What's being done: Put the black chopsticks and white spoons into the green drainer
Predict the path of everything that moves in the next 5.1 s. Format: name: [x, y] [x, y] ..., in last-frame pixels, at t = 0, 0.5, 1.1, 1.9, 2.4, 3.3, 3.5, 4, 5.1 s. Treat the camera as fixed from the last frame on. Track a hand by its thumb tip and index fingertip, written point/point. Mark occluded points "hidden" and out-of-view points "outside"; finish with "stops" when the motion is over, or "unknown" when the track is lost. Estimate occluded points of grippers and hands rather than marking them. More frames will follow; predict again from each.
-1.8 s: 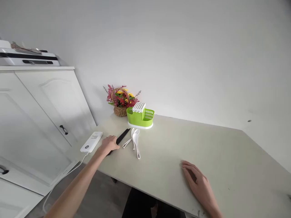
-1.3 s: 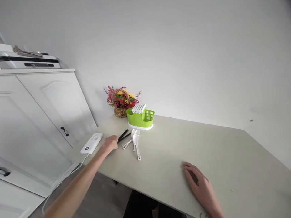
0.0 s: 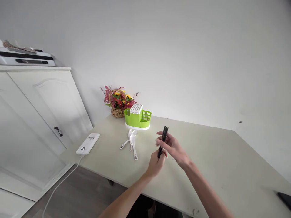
pair of black chopsticks: [162, 142] [168, 147] [165, 148] [159, 157] stops
pair of black chopsticks: [163, 142] [168, 147] [166, 148] [162, 160] stops
pair of black chopsticks: [162, 142] [168, 147] [165, 148] [160, 159] stops
white soup spoon: [134, 145] [134, 145] [134, 145] [134, 145] [133, 143] [134, 138] [150, 141] [182, 153] [184, 169]
white soup spoon: [130, 140] [130, 140] [130, 140] [130, 140] [130, 137] [133, 137] [150, 141] [181, 153] [182, 164]
white soup spoon: [126, 142] [126, 142] [126, 142] [126, 142] [129, 141] [133, 139] [149, 142] [181, 153] [180, 161]
left hand: [165, 155]/[165, 158] [169, 158]/[164, 162] [167, 157]/[166, 153] [162, 163]/[160, 150] [136, 148]/[128, 138] [132, 142]/[129, 146] [148, 146]/[146, 151] [180, 164]/[178, 164] [191, 173]/[177, 165]
right hand: [158, 140]/[157, 134] [159, 138]/[163, 150] [159, 138]/[160, 139] [167, 148]/[167, 143] [178, 151]/[176, 148] [177, 151]/[175, 152] [169, 149]/[170, 142] unknown

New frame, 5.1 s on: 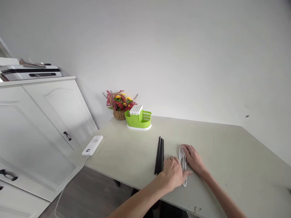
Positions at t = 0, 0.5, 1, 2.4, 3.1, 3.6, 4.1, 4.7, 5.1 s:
green drainer with white rack: [138, 119] [142, 119] [147, 119] [181, 130] stops
pair of black chopsticks: [158, 156] [158, 156] [158, 156] [158, 157] [155, 154] [149, 145] [153, 141] [153, 145] [154, 146]
left hand: [191, 171]/[177, 163] [141, 114]/[137, 110] [148, 113]/[145, 108] [159, 143]/[158, 142] [154, 152]/[153, 152] [146, 154]/[148, 152] [152, 145]/[153, 145] [152, 151]/[154, 152] [152, 154]/[154, 155]
right hand: [184, 148]/[181, 147] [196, 143]/[191, 144] [195, 144]/[192, 145] [198, 148]/[197, 147] [191, 140]/[190, 135] [191, 145]/[195, 135] [162, 141]/[162, 136] [151, 134]/[155, 141] [153, 129]/[155, 133]

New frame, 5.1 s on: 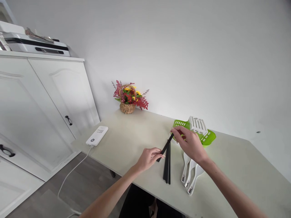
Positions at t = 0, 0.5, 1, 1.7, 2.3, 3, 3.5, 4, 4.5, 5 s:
pair of black chopsticks: [165, 147] [166, 147] [189, 107] [185, 121] stops
left hand: [164, 155]/[164, 156] [161, 159]/[162, 159] [160, 156]/[159, 152] [158, 153]/[159, 155] [159, 151]/[159, 154] [159, 151]/[159, 155] [159, 152]/[159, 155] [159, 152]/[159, 155] [159, 152]/[159, 155] [161, 139]/[164, 142]
right hand: [173, 130]/[172, 135] [170, 133]/[172, 140] [206, 94]/[206, 100] [190, 107]/[192, 110] [174, 151]/[174, 153] [169, 154]/[170, 156] [169, 154]/[171, 156] unknown

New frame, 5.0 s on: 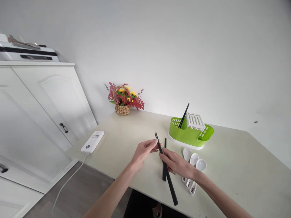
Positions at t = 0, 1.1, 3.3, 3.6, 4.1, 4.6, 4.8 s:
pair of black chopsticks: [166, 168] [178, 103] [181, 117] stops
pair of black chopsticks: [165, 161] [165, 161] [156, 133] [171, 140] [175, 142] [180, 137] [180, 127]
left hand: [158, 140]/[162, 143] [179, 90]/[175, 90] [160, 132]/[159, 134] [172, 133]/[170, 134] [174, 133]/[172, 134] [180, 129]/[178, 131] [174, 115]/[172, 116]
right hand: [160, 153]/[165, 160] [217, 164]/[213, 169] [204, 166]/[203, 166] [182, 157]/[176, 155] [185, 160]/[176, 162] [192, 157]/[189, 169] [201, 157]/[193, 153]

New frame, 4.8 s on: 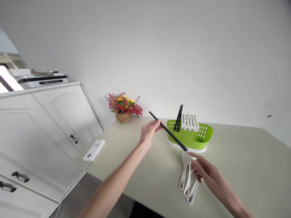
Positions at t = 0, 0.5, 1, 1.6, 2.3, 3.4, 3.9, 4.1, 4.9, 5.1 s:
pair of black chopsticks: [168, 131] [171, 114] [175, 118] stops
white soup spoon: [195, 188] [195, 188] [195, 188] [198, 180] [205, 175] [175, 129] stops
left hand: [161, 120]/[161, 121] [175, 110]/[173, 110] [175, 115]/[174, 115] [148, 141]/[150, 146] [147, 146]/[149, 151] stops
right hand: [194, 162]/[188, 158] [220, 174]/[217, 172] [219, 174]/[217, 173] [204, 170]/[205, 170] [207, 158]/[212, 167] [178, 130]/[175, 128] [177, 133]/[177, 130] [176, 134]/[175, 129] [196, 159]/[197, 155] [197, 161]/[197, 161]

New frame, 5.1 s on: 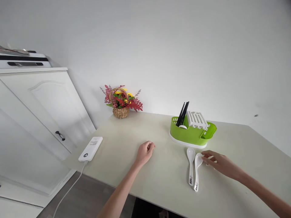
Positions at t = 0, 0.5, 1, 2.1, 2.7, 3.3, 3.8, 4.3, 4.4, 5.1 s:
white soup spoon: [197, 170] [197, 169] [217, 135] [176, 123] stops
white soup spoon: [191, 164] [191, 164] [191, 164] [191, 164] [191, 164] [176, 162] [179, 172] [177, 109] [177, 111] [173, 114]
left hand: [154, 144]/[155, 149] [154, 143]/[155, 148] [154, 144]/[155, 149] [155, 144]/[156, 150] [155, 144]/[156, 150] [159, 149]/[159, 153] [171, 155]/[171, 157] [173, 106]/[173, 105] [175, 109]/[175, 109] [173, 113]/[174, 114]
right hand: [203, 156]/[201, 156] [200, 156]/[203, 163] [230, 126]/[232, 128] [180, 124]/[177, 123] [190, 137]/[189, 132] [179, 168]/[179, 175] [184, 176]/[181, 181] [193, 174]/[187, 174] [193, 173]/[187, 173] [191, 172]/[186, 174]

